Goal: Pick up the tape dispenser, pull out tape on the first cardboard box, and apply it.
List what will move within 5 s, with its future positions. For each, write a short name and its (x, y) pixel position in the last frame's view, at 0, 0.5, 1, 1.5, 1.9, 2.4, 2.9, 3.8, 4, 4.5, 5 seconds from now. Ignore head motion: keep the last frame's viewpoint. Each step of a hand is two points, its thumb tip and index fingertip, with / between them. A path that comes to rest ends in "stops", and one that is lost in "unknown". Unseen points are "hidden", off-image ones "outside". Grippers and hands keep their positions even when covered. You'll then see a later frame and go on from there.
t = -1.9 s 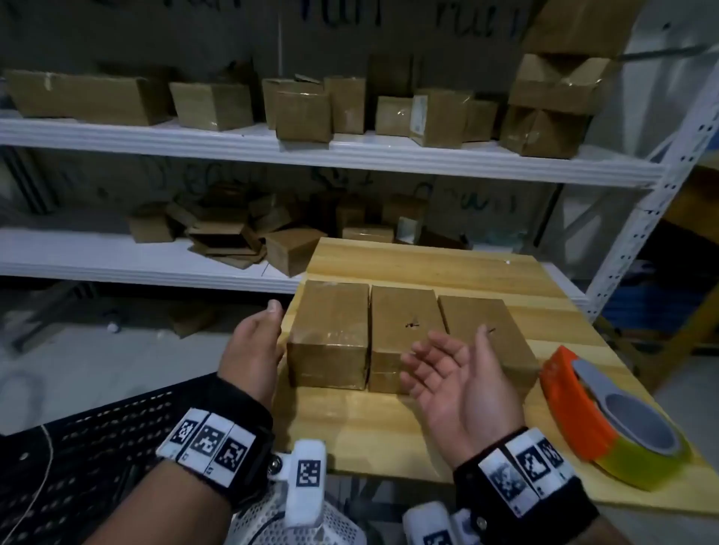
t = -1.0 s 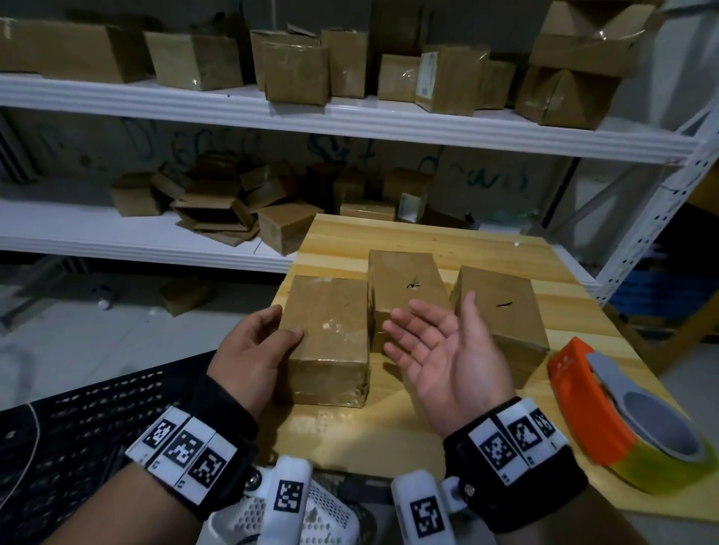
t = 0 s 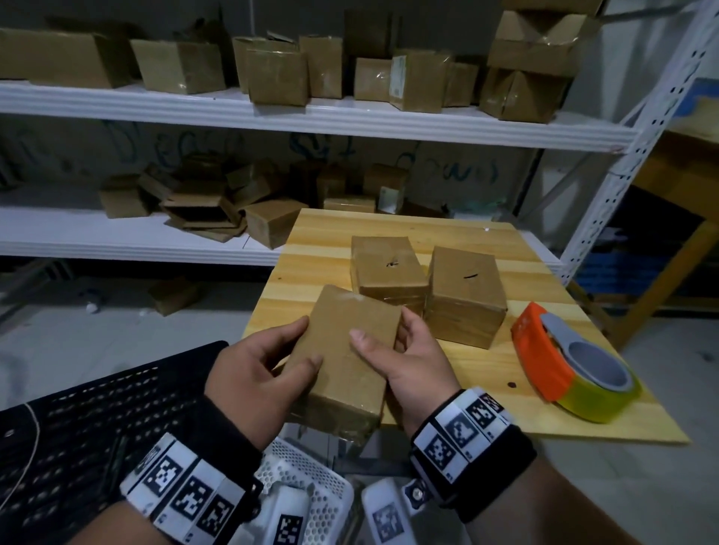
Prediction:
orange tape dispenser with tape roll: (574, 363) (574, 363) (574, 363) (574, 363) (549, 356) (549, 322) (425, 323) (435, 313) (442, 317) (446, 320) (441, 333)
left hand: (316, 358)/(306, 317) (318, 358)/(310, 317) (356, 396)/(315, 327) (355, 384)/(313, 315) (351, 375)/(334, 324) (351, 320)/(338, 279) (338, 278)/(360, 294) (274, 277)/(281, 305) (272, 280)/(278, 308) (278, 286)/(285, 309) (282, 307)/(284, 331)
right hand: (346, 333)/(386, 307) (392, 315)/(382, 306) (422, 305)/(406, 309) (540, 297)/(556, 302) (528, 355)/(562, 328) (554, 256)/(570, 312) (409, 285)/(419, 285) (412, 274)/(429, 281) (416, 279)/(434, 289) (418, 280)/(435, 292) (411, 293)/(430, 307)

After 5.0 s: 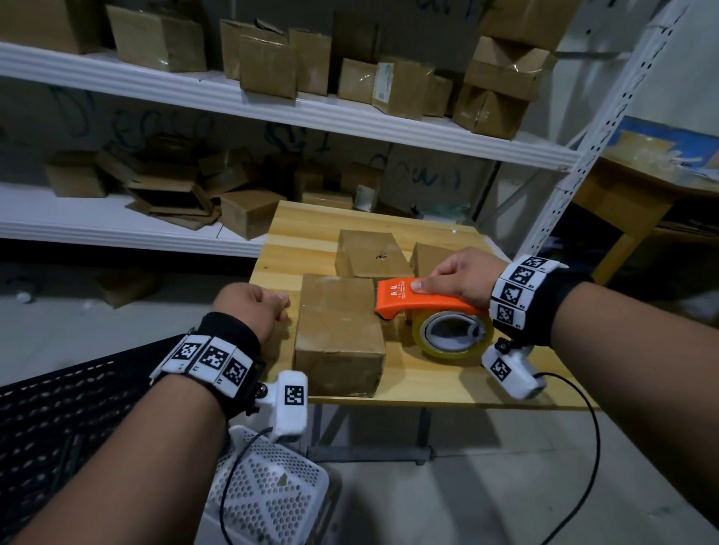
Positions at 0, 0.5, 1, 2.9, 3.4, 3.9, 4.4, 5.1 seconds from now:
taped brown cardboard box: (340, 335) (321, 338) (325, 343) (330, 344) (332, 345) (333, 343) (335, 345) (332, 337)
orange tape dispenser with tape roll: (436, 316) (425, 334) (417, 336) hidden (423, 332) (415, 316) (411, 336) (453, 331)
left hand: (284, 292)/(286, 315) (288, 296)/(269, 315) (340, 311)/(334, 286) (339, 312)/(335, 293) (338, 312)/(335, 293) (339, 310)/(337, 288) (336, 316)/(316, 280) (321, 307)/(317, 295)
right hand: (408, 281)/(423, 294) (397, 297)/(409, 311) (393, 299)/(404, 314) unknown

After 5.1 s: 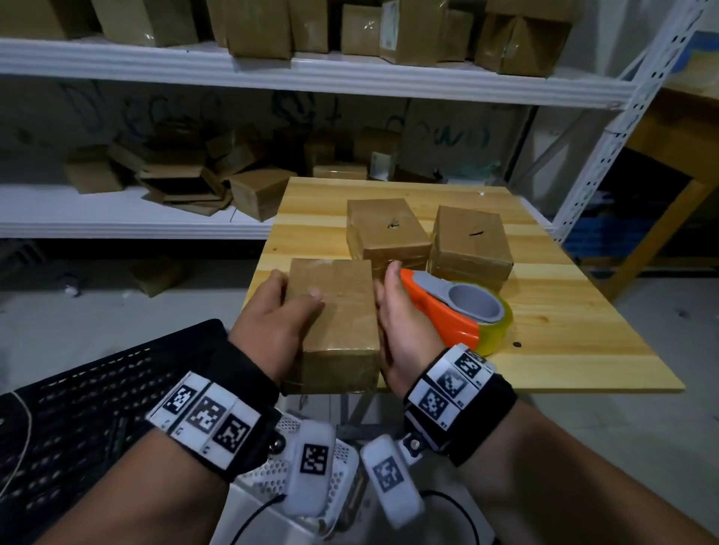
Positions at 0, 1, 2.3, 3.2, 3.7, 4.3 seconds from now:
taped brown cardboard box: (331, 324) (360, 311) (347, 311) (352, 326) (342, 328) (333, 311)
orange tape dispenser with tape roll: (456, 311) (456, 311) (456, 311) (456, 311) (456, 311) (440, 313)
left hand: (321, 290)/(317, 277) (333, 293)/(310, 244) (314, 296)/(315, 250) (321, 302)/(330, 265) (301, 294)/(297, 274) (310, 338)/(312, 286)
right hand: (382, 253)/(339, 284) (399, 270)/(380, 262) (390, 274)/(385, 256) (369, 272)/(373, 272) (388, 272)/(389, 280) (422, 256)/(431, 257)

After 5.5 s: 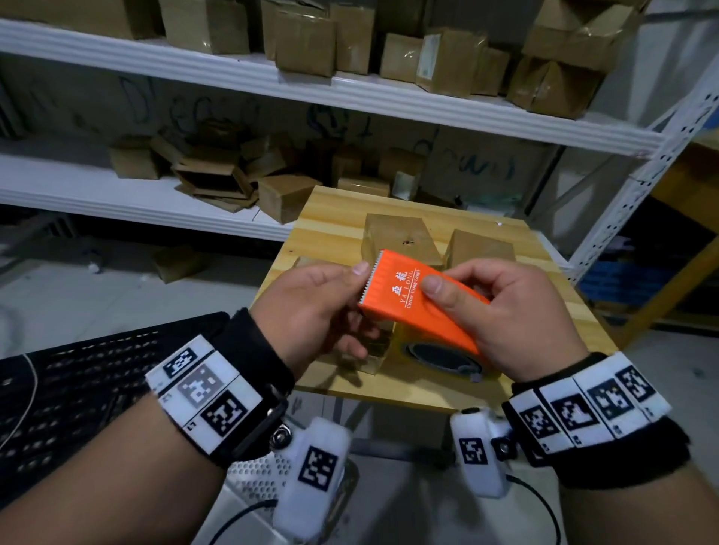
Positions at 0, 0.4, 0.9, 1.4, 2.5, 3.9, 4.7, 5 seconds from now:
orange tape dispenser with tape roll: (427, 315) (419, 322) (414, 329) (426, 328) (440, 326) (435, 343) stops
left hand: (368, 274)/(379, 301) (357, 281)/(366, 307) (353, 278)/(356, 317) (342, 271)/(339, 302) (283, 252)/(275, 277) (374, 376)/(368, 276) (368, 363)/(369, 286) (367, 327)/(369, 288)
right hand: (433, 285)/(431, 291) (418, 289)/(419, 295) (412, 295)/(413, 307) (423, 295)/(423, 306) (429, 290)/(445, 310) (418, 289)/(433, 320) stops

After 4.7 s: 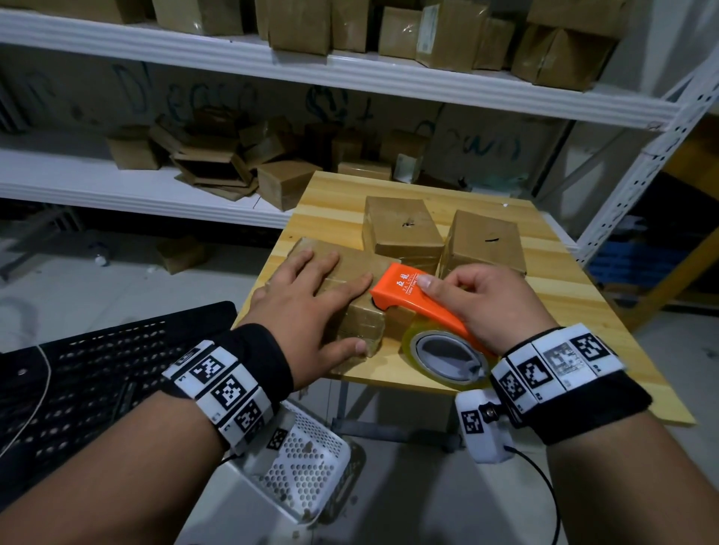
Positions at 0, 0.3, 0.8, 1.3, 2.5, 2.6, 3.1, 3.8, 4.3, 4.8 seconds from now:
taped brown cardboard box: (335, 296) (336, 296) (348, 297) (351, 299) (342, 270) (334, 263) (293, 250) (296, 277) (304, 285) (295, 284)
orange tape dispenser with tape roll: (435, 325) (436, 324) (467, 332) (492, 340) (445, 317) (432, 314) (383, 298) (365, 281) (378, 285) (389, 281)
left hand: (367, 345)/(367, 268) (365, 309)/(367, 270) (366, 308)/(369, 270) (364, 312)/(372, 273) (358, 275)/(322, 255) (349, 271)/(315, 250) (307, 234)/(278, 236) (303, 224)/(313, 240) (297, 239)/(302, 241) (296, 236)/(319, 238)
right hand: (415, 270)/(433, 302) (418, 272)/(434, 299) (447, 285)/(464, 309) (465, 296)/(480, 315) (437, 263)/(438, 289) (427, 261)/(427, 287) (372, 244)/(385, 275) (354, 232)/(369, 257) (359, 231)/(380, 261) (346, 218)/(376, 250)

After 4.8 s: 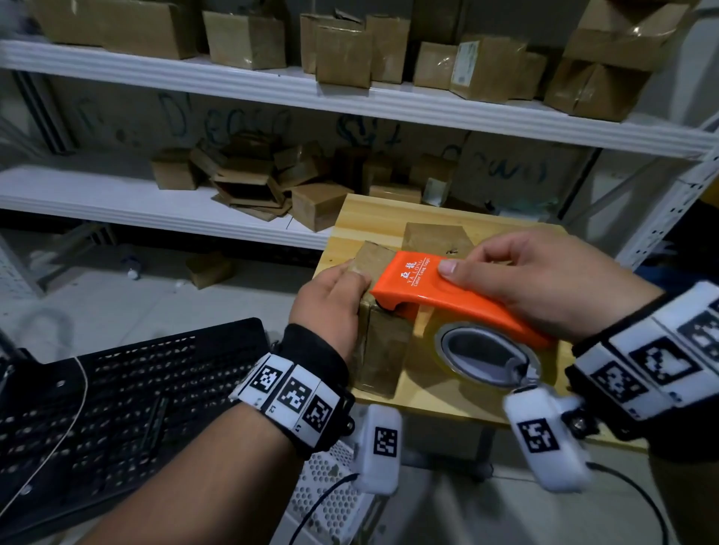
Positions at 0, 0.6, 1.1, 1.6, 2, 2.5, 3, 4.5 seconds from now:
taped brown cardboard box: (376, 320) (378, 319) (385, 320) (386, 318) (390, 313) (378, 315) (370, 319) (375, 330)
orange tape dispenser with tape roll: (466, 318) (513, 315) (542, 333) (492, 364) (471, 370) (466, 360) (470, 374) (487, 378)
left hand: (358, 267)/(378, 268) (359, 270)/(378, 274) (361, 268)/(379, 276) (366, 262)/(360, 250) (412, 274)/(366, 230) (364, 253)/(367, 241) (331, 244)/(341, 277) (363, 301)/(363, 277)
right hand: (427, 257)/(447, 286) (451, 254)/(476, 287) (498, 281)/(506, 309) (471, 311)/(475, 338) (461, 317)/(461, 339) (469, 314)/(461, 336) (461, 325)/(458, 344) (466, 322)/(478, 353)

